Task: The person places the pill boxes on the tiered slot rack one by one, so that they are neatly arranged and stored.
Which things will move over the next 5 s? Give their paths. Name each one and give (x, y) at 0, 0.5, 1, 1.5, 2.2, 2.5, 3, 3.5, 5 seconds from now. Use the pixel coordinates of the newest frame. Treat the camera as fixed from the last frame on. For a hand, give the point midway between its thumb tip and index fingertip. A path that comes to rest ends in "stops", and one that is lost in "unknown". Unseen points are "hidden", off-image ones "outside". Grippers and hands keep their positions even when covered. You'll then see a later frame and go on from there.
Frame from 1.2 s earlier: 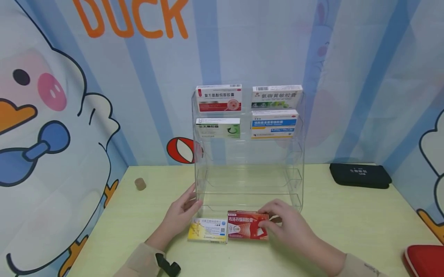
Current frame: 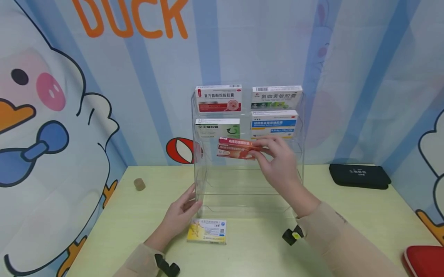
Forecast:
red pill box: (238, 148) (230, 152) (223, 154) (217, 154) stops
yellow and white pill box: (207, 231) (207, 231) (207, 231) (207, 231) (207, 231) (207, 231) (207, 231) (207, 231) (220, 229)
right hand: (249, 148) (239, 149) (232, 151) (227, 152) (230, 156) (229, 173) (220, 201) (219, 213) (229, 216)

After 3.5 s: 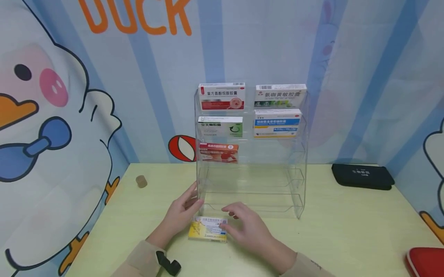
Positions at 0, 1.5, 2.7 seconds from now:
yellow and white pill box: (208, 229) (222, 227) (270, 149)
right hand: (221, 211) (231, 214) (279, 146)

